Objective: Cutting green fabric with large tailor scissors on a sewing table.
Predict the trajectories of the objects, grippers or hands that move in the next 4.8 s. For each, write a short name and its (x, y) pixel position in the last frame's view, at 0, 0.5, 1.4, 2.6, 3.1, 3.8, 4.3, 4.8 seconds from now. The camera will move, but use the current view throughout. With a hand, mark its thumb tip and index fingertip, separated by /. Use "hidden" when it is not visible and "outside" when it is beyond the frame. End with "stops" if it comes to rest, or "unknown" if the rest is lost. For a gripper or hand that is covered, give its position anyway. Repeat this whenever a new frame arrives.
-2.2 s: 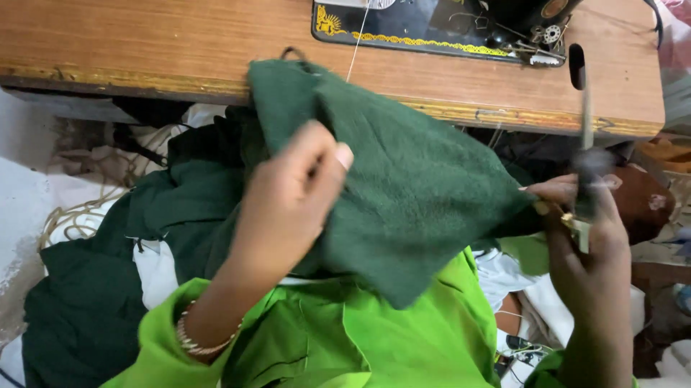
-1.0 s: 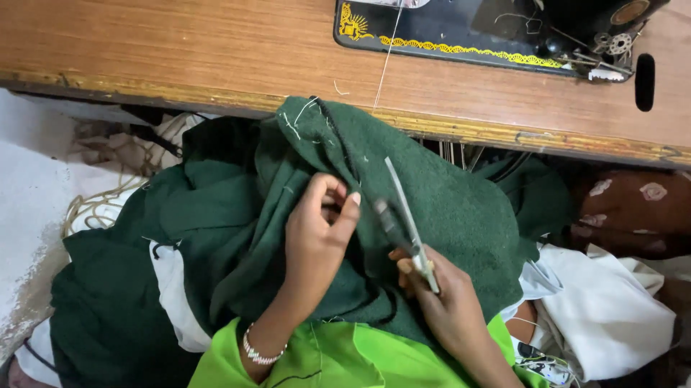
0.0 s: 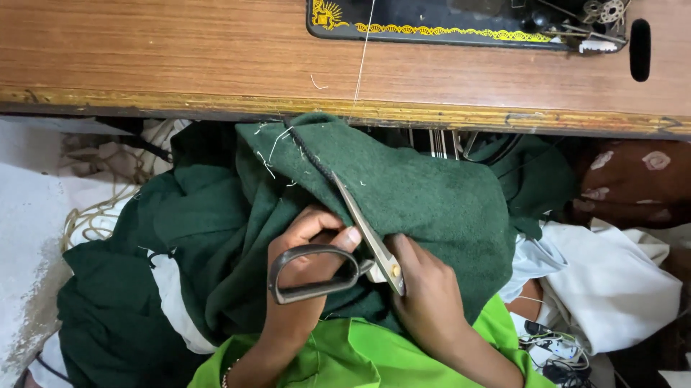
large black-handled tailor scissors: (376, 264) (421, 293) (406, 275) (431, 282) (464, 288) (441, 212) (456, 194) (445, 306)
dark green fabric garment with black cord: (324, 189) (324, 187) (324, 203) (332, 205) (334, 207) (311, 199) (321, 191) (330, 201)
left hand: (356, 232)/(349, 242) (338, 218)/(348, 215) (342, 243)/(316, 257) (385, 269)/(364, 263) (333, 226)/(334, 216) (374, 195)/(360, 184) (398, 249)/(356, 235) (383, 244)/(386, 220)
right hand: (392, 279)/(391, 262) (416, 281)/(404, 270) (426, 281)/(410, 256) (416, 260)/(434, 268) (427, 262)/(410, 263) (406, 237)/(398, 212) (410, 222)/(411, 214) (440, 296)/(433, 302)

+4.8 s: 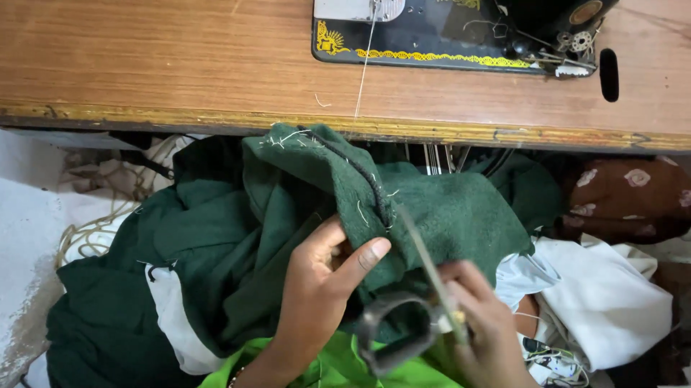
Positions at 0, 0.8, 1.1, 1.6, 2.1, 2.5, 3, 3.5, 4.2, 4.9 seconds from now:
large black-handled tailor scissors: (443, 307) (420, 308) (418, 283) (420, 303) (400, 281) (395, 277) (438, 246) (412, 296) (415, 283) (450, 232)
dark green fabric garment with black cord: (335, 205) (337, 219) (332, 219) (327, 209) (330, 214) (335, 220) (335, 216) (333, 213) (335, 218) (313, 215)
left hand: (384, 244)/(387, 224) (397, 283)/(391, 282) (375, 264)/(376, 247) (342, 235)/(346, 207) (370, 245)/(361, 207) (375, 257)/(384, 241) (377, 248)/(388, 226) (347, 242)/(349, 209) (365, 257)/(374, 229) (361, 238)/(352, 221)
right hand: (438, 298)/(431, 304) (426, 309)/(424, 313) (431, 303)/(411, 303) (415, 295)/(404, 302) (418, 294)/(396, 291) (412, 285)/(408, 288) (421, 273)/(411, 284) (422, 304)/(406, 301) (397, 297)/(399, 295) (391, 250)/(392, 237)

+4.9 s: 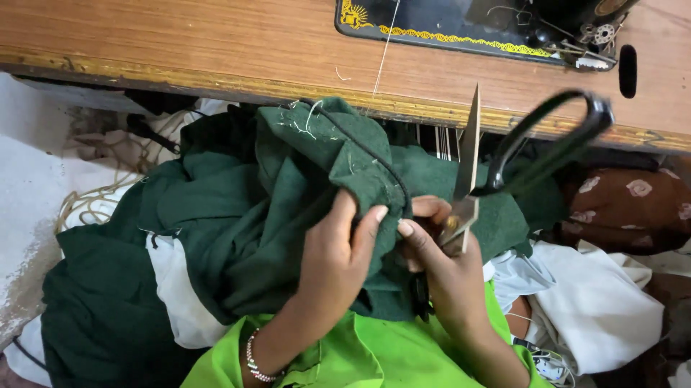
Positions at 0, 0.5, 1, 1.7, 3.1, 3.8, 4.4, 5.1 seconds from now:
large black-handled tailor scissors: (464, 210) (470, 199) (471, 265) (412, 273) (419, 248) (487, 189) (480, 210) (436, 274)
dark green fabric garment with black cord: (329, 185) (334, 187) (351, 169) (350, 184) (348, 187) (355, 184) (354, 178) (364, 191)
left hand: (376, 210)/(368, 194) (394, 240)/(369, 223) (402, 206)/(400, 204) (394, 221)/(402, 219) (396, 229)/(395, 225) (383, 219)/(380, 224) (414, 214)/(398, 224) (422, 237)/(402, 249)
right hand: (404, 225)/(406, 214) (409, 214)/(420, 211) (476, 262)/(457, 270) (428, 292)/(414, 290) (425, 266)/(416, 272) (432, 209)/(435, 203) (471, 219)/(450, 193) (448, 283)/(436, 271)

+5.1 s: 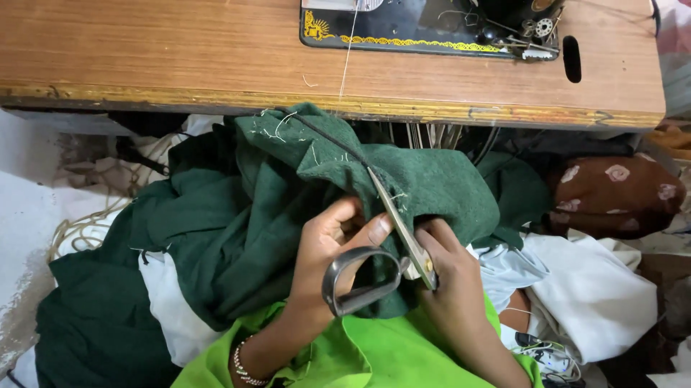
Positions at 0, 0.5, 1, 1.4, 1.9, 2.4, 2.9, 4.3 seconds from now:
large black-handled tailor scissors: (412, 259) (401, 249) (411, 261) (406, 258) (406, 256) (405, 245) (405, 258) (389, 252)
left hand: (388, 220)/(371, 233) (365, 207)/(366, 200) (353, 202)/(356, 188) (356, 207)/(354, 204) (359, 210)/(354, 198) (333, 199)/(336, 170) (324, 195)/(328, 176) (353, 221)/(323, 228)
right hand: (425, 267)/(411, 256) (412, 260)/(399, 247) (415, 253)/(397, 250) (414, 258)/(402, 248) (409, 253)/(401, 252) (400, 258)/(394, 268) (394, 257)/(391, 269) (393, 258)/(390, 267)

